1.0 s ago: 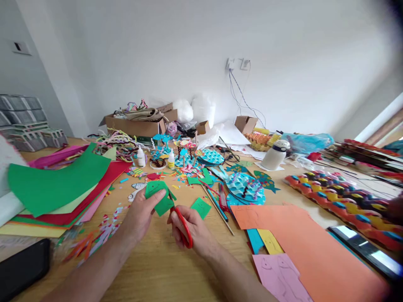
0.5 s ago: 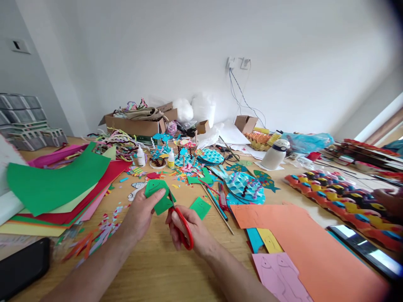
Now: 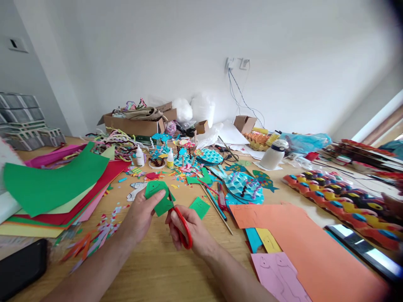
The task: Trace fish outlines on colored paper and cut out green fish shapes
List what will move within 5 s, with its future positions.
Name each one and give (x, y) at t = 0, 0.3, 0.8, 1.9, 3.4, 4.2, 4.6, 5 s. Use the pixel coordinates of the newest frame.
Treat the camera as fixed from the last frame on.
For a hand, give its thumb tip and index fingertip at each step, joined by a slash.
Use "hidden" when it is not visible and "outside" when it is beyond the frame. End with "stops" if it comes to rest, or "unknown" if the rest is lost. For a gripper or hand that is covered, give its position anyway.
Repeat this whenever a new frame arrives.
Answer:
left hand: (167, 191)/(165, 195) (168, 190)/(165, 193) (166, 190)/(162, 192) (166, 190)/(165, 191) (167, 188)/(165, 186) stops

